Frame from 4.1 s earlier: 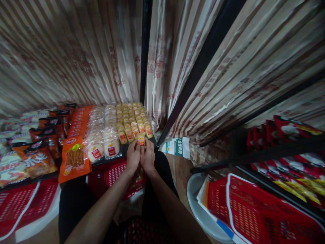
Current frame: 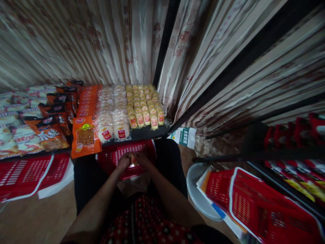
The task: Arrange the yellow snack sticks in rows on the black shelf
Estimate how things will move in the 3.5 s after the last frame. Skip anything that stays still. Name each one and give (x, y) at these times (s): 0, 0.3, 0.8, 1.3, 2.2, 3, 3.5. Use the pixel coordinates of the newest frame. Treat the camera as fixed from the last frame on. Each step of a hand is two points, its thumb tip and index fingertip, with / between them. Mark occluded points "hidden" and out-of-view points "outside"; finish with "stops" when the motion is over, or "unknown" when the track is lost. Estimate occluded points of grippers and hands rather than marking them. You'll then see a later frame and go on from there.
yellow wrapped snack stick: (133, 159) (134, 157) (143, 151) (147, 139) (145, 128) (147, 123) (147, 122)
left hand: (130, 157)/(133, 155) (133, 152)/(133, 152) (140, 150)/(139, 148) (144, 141)/(143, 141) (144, 130)/(143, 128) (145, 125)/(145, 123) (148, 130)/(146, 128)
right hand: (133, 155)/(131, 157) (135, 158)/(132, 154) (141, 156)/(142, 148) (146, 144)/(149, 135) (149, 136)/(150, 129) (154, 134)/(154, 126) (154, 133)/(154, 126)

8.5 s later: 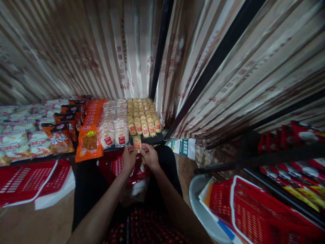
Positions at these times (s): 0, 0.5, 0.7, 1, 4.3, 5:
yellow wrapped snack stick: (137, 142) (138, 134) (138, 133) stops
left hand: (137, 149)/(135, 148) (135, 140)/(136, 138) (136, 139)/(136, 137) (136, 140)/(137, 136) (132, 163)/(131, 158) (129, 161)/(131, 162)
right hand: (141, 149)/(140, 147) (142, 140)/(142, 136) (142, 139)/(142, 136) (143, 139)/(141, 135) (136, 159)/(135, 159) (133, 162)/(133, 158)

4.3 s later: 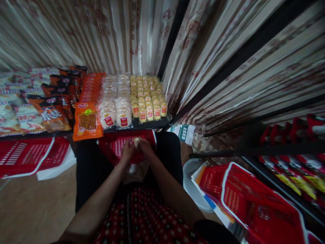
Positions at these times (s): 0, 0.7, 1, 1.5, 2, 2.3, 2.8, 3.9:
yellow wrapped snack stick: (137, 142) (134, 142) (134, 148) (135, 148) (135, 144) (139, 139) (136, 123) (135, 121)
left hand: (134, 145)/(133, 140) (131, 143)/(134, 144) (129, 144)/(133, 145) (131, 149)/(134, 143) (133, 141)/(132, 136) (137, 138)/(135, 133) (135, 124)/(135, 116) (134, 128)/(136, 121)
right hand: (138, 141)/(137, 141) (136, 144)/(136, 141) (140, 149)/(136, 146) (143, 144)/(139, 137) (136, 150)/(133, 140) (138, 144)/(138, 137) (139, 129)/(139, 127) (139, 121)/(138, 120)

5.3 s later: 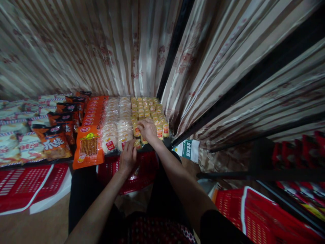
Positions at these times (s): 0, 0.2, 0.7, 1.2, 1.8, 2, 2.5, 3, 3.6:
yellow wrapped snack stick: (137, 143) (137, 143) (138, 141) (138, 136) (137, 131) (137, 132) hidden hidden hidden
yellow wrapped snack stick: (137, 130) (140, 124) (150, 135) (152, 143) (149, 143) (146, 145) (140, 140) (138, 139) (138, 138)
left hand: (135, 148)/(136, 140) (136, 147)/(136, 139) (138, 145)/(137, 137) (137, 139)/(137, 131) (136, 136)/(136, 128) (136, 136)/(137, 127) (137, 144)/(134, 136) (136, 143)/(134, 132) (137, 143)/(136, 135)
right hand: (139, 125)/(137, 124) (142, 122)/(140, 121) (155, 140)/(157, 136) (157, 148)/(160, 146) (155, 148)/(156, 145) (151, 150)/(154, 149) (142, 149)/(143, 147) (141, 150)/(140, 144) (144, 149)/(140, 147)

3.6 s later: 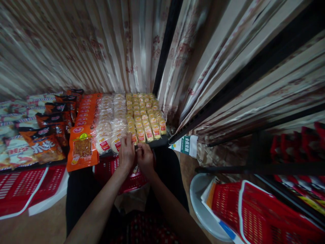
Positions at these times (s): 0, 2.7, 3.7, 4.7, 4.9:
yellow wrapped snack stick: hidden (137, 161) (137, 169) (143, 141) (143, 141)
left hand: (133, 142)/(131, 133) (132, 170)/(134, 168) (132, 170)/(135, 166) (138, 151)/(141, 144) (137, 149)/(139, 142)

